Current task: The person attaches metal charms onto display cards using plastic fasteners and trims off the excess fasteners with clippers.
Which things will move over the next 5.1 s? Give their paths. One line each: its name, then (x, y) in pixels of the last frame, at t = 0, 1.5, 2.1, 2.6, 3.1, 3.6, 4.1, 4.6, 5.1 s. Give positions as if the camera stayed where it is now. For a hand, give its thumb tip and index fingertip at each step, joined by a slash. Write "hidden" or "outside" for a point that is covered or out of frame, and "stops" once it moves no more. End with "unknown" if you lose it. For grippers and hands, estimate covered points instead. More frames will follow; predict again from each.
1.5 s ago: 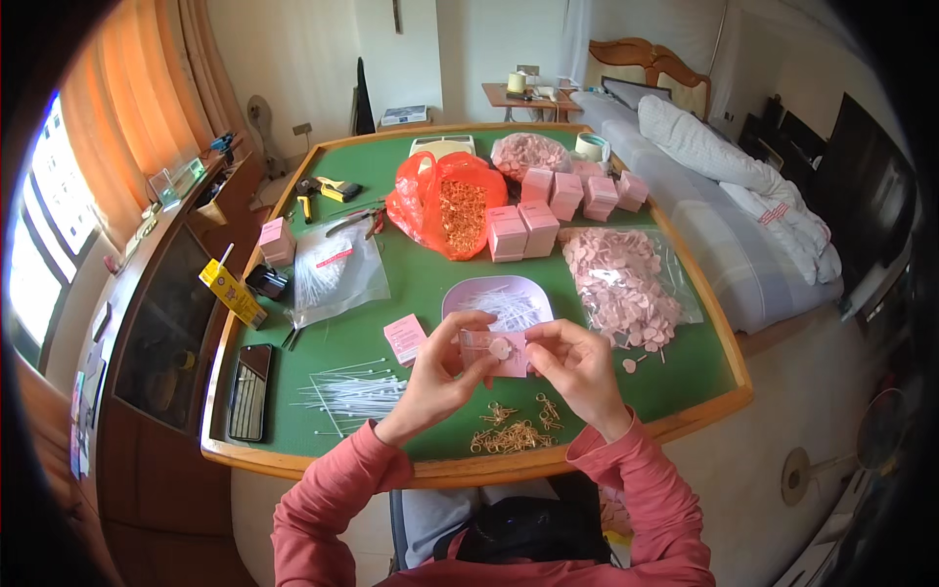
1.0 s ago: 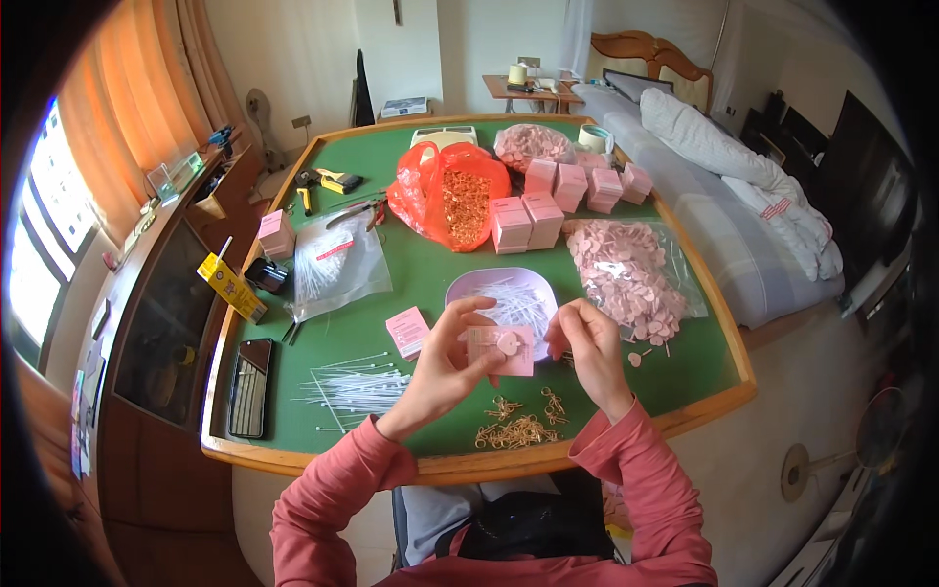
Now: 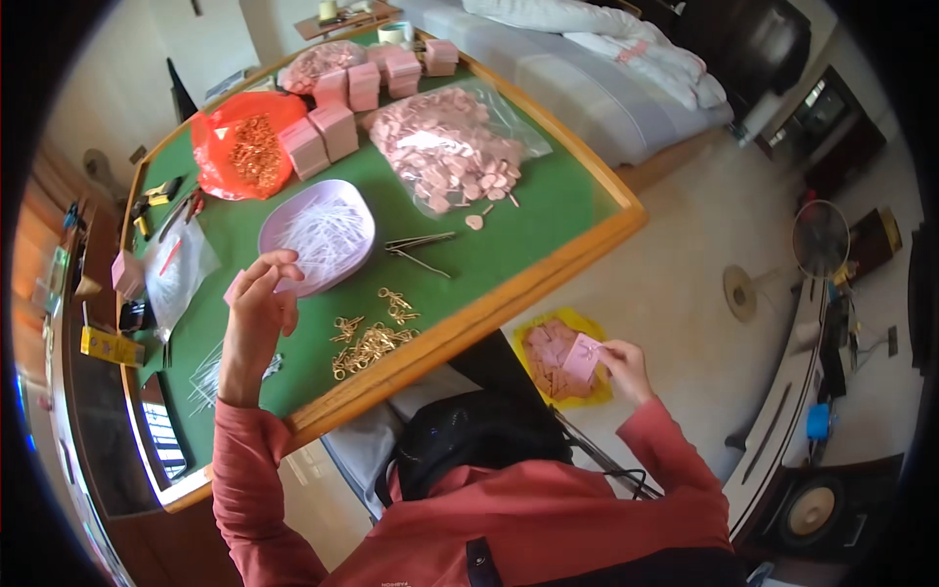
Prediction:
pink display card: (235, 288) (235, 288) (235, 288) (249, 300) (281, 270) (318, 286) (317, 274) (307, 264) (310, 266)
white plastic fastener: hidden hidden (394, 277) (390, 290) (387, 280) (394, 262) (346, 205) (352, 209) (339, 238)
left hand: (271, 267)/(293, 256) (266, 388)/(261, 383) (291, 339)/(272, 309) (271, 319)/(241, 291) (312, 296)/(276, 242) (326, 277)/(335, 260) (320, 261)/(323, 257) (317, 262)/(304, 236) (328, 269)/(324, 246)
right hand: (597, 353)/(594, 353) (301, 350)/(295, 347) (440, 260)/(443, 263) (436, 271)/(439, 273) (435, 266)/(438, 268) (442, 231)/(441, 236) (341, 235)/(342, 222) (331, 229)/(333, 228) (327, 240)/(326, 239)

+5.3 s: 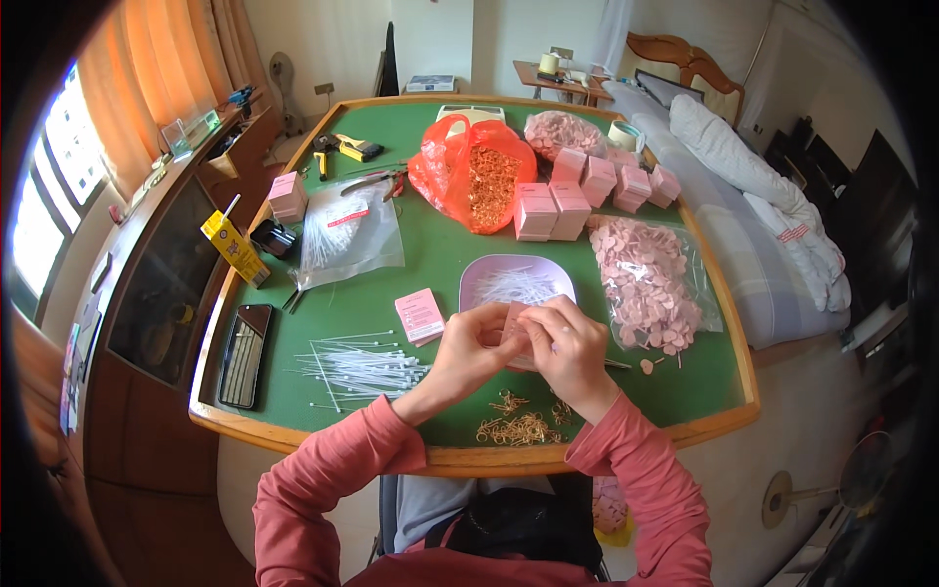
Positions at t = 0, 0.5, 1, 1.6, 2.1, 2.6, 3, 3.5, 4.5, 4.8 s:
pink display card: (516, 332) (522, 330) (530, 336) (521, 326) (508, 294) (481, 295) (484, 315) (491, 296) (492, 304) (501, 318)
white plastic fastener: (552, 327) (548, 321) hidden hidden (525, 293) (518, 356) (537, 372) (554, 374) (594, 376) (527, 323)
gold metal charm: (559, 396) (559, 396) (559, 396) (559, 396) (559, 396) (559, 396) (559, 396) (559, 396) (587, 351) (526, 332)
left hand: (524, 338)/(527, 315) (522, 332)/(525, 310) (527, 345)/(537, 318) (521, 316)/(542, 299) (512, 318)/(515, 281) (489, 306)/(495, 293) (496, 316)/(506, 302) (488, 304)/(494, 286) (498, 310)/(504, 297) (509, 322)/(517, 305)
right hand: (529, 316)/(533, 314) (525, 316)/(530, 296) (545, 313)/(529, 305) (542, 324)/(546, 333) (525, 321)/(525, 327) (518, 366)/(522, 369) (559, 368)/(553, 356) (579, 404)/(579, 396) (593, 326)/(599, 314) (529, 324)/(539, 316)

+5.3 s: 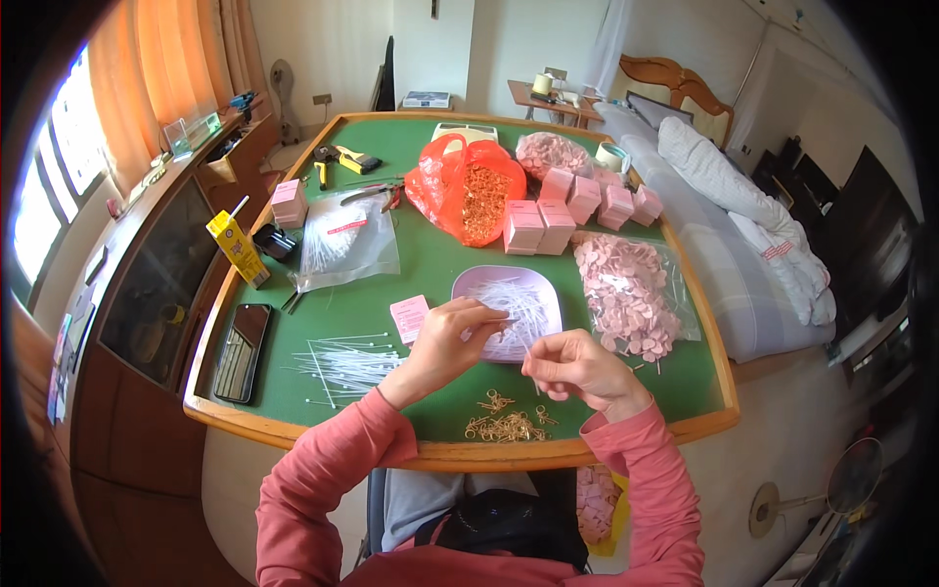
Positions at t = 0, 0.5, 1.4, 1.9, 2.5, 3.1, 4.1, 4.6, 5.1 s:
pink display card: (486, 323) (502, 333) (504, 333) (507, 337) (508, 340) (509, 339) (500, 345) (499, 340) (507, 338)
white plastic fastener: (534, 374) (526, 329) (520, 328) (517, 316) hidden hidden hidden hidden hidden
left hand: (497, 325)/(505, 315) (500, 331)/(504, 302) (507, 338)/(507, 305) stops
right hand: (530, 363)/(527, 373) (532, 319)/(532, 325) (534, 323)/(533, 330) (526, 315)/(533, 323) (521, 315)/(529, 321) (522, 317)/(531, 323) (509, 327)/(506, 319) (508, 332)/(512, 326) (514, 332)/(505, 314)

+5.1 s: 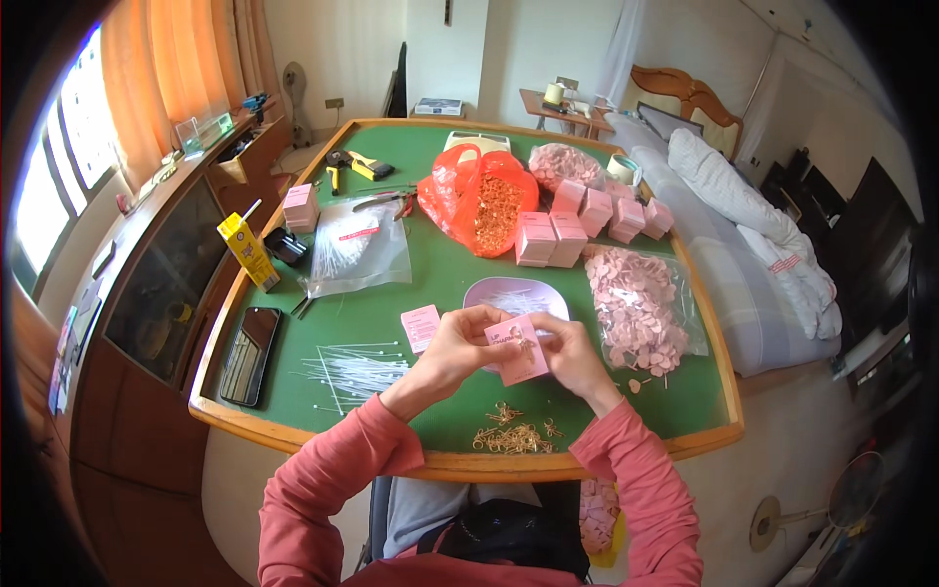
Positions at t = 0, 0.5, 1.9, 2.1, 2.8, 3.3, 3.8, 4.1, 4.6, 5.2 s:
pink display card: (516, 349) (515, 339) (525, 328) (525, 324) (503, 320) (498, 316) (505, 319) (504, 319) (504, 318) (513, 329)
white plastic fastener: hidden hidden (566, 306) (554, 313) (516, 337) (513, 332) (520, 341) (517, 337) (520, 339) hidden
small pink plastic disc: (634, 384) (634, 384) (634, 384) (634, 384) (634, 384) (603, 388) (551, 376) (547, 370) (546, 369) (536, 356)
left hand: (518, 350)/(515, 328) (516, 337)/(512, 311) (516, 330)/(515, 313) (512, 328)/(508, 322) (494, 324)/(493, 329) (488, 318)/(485, 318) (495, 322)/(490, 322) (495, 322)/(490, 323) (498, 322)/(491, 324) (515, 340)/(506, 346)
right hand: (524, 343)/(516, 325) (532, 330)/(529, 324) (537, 317)/(536, 319) (535, 318)/(533, 321) (650, 386)/(648, 377) (603, 392)/(603, 374) (555, 379)/(551, 370) (547, 375)/(541, 366) (548, 371)/(544, 362) (527, 342)/(542, 341)

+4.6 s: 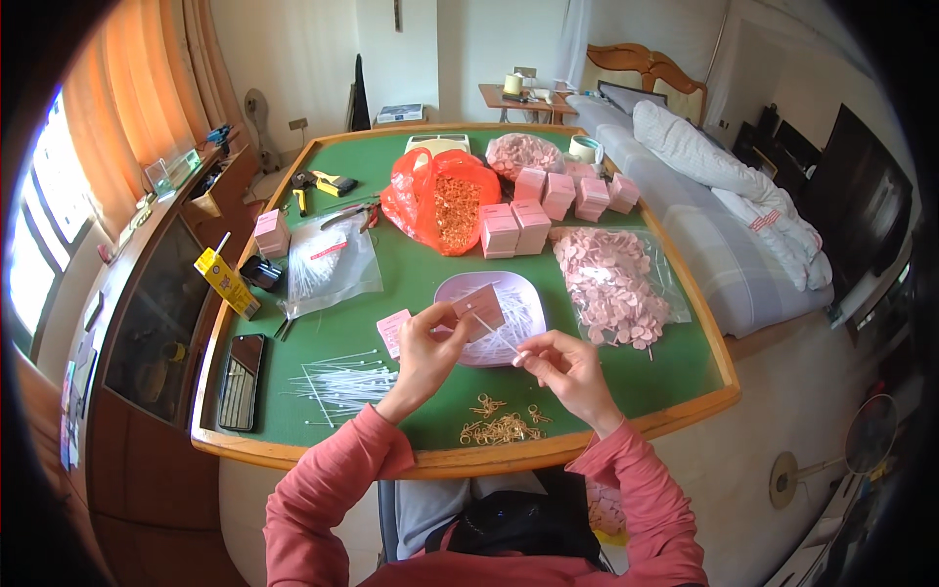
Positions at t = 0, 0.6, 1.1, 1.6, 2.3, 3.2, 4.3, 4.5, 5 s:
pink display card: (475, 314) (485, 323) (493, 330) (498, 336) (497, 330) (492, 333) (497, 349) stops
white plastic fastener: (493, 332) hidden hidden hidden hidden hidden hidden (530, 298) (511, 329)
small pink plastic disc: (521, 358) (509, 346) (499, 336) hidden hidden hidden hidden hidden hidden
left hand: (469, 318)/(463, 321) (488, 334)/(481, 340) (491, 330)/(490, 343) (493, 339)/(487, 349) (494, 337)/(489, 342) (492, 325)/(497, 320) (501, 327)/(510, 333) (503, 332)/(508, 338) (498, 337)/(499, 340)
right hand: (524, 360)/(519, 352) (501, 334)/(516, 331) (501, 335)/(503, 348) (501, 350)/(508, 361) (499, 348)/(504, 359) (497, 310)/(501, 309) (549, 283)/(536, 300) (529, 299)/(522, 325) (511, 319)/(515, 336)

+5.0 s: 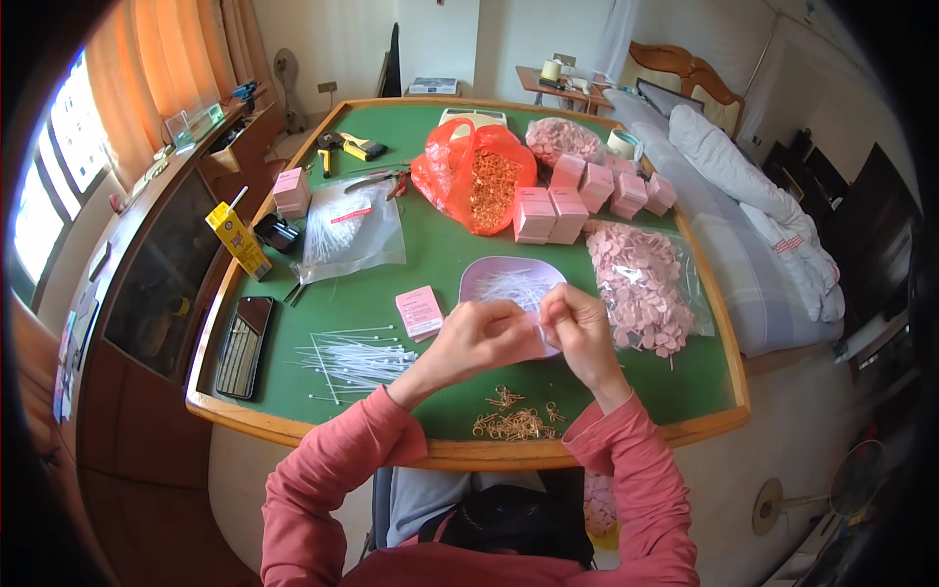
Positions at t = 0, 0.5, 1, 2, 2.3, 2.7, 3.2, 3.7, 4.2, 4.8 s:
pink display card: (516, 339) (519, 342) (502, 336) (486, 319) (480, 316) (479, 320) (468, 318) (469, 311) (447, 309) (484, 327)
gold metal charm: hidden hidden hidden hidden hidden hidden hidden hidden (457, 304) (491, 323)
small pink plastic disc: hidden (522, 330) (511, 325) (487, 315) hidden hidden hidden (472, 305) hidden hidden
metal nail clippers: hidden hidden hidden (569, 330) (521, 308) (519, 309) (505, 307) (599, 312) (591, 365) (589, 363)
left hand: (524, 329)/(523, 331) (526, 343)/(529, 315) (514, 335)/(512, 327) (507, 327)/(502, 309) (506, 326)/(495, 312) (505, 327)/(493, 313) (490, 320)/(478, 309) (487, 316)/(483, 304) (450, 275)/(474, 292) (461, 280)/(526, 307)
right hand: (540, 311)/(542, 329) (564, 296)/(555, 322) (536, 316)/(536, 341) (584, 349)/(588, 317) (542, 326)/(538, 293) (541, 328)/(534, 295) (522, 319)/(516, 295) (585, 333)/(598, 302) (604, 363)/(611, 350) (511, 315)/(511, 309)

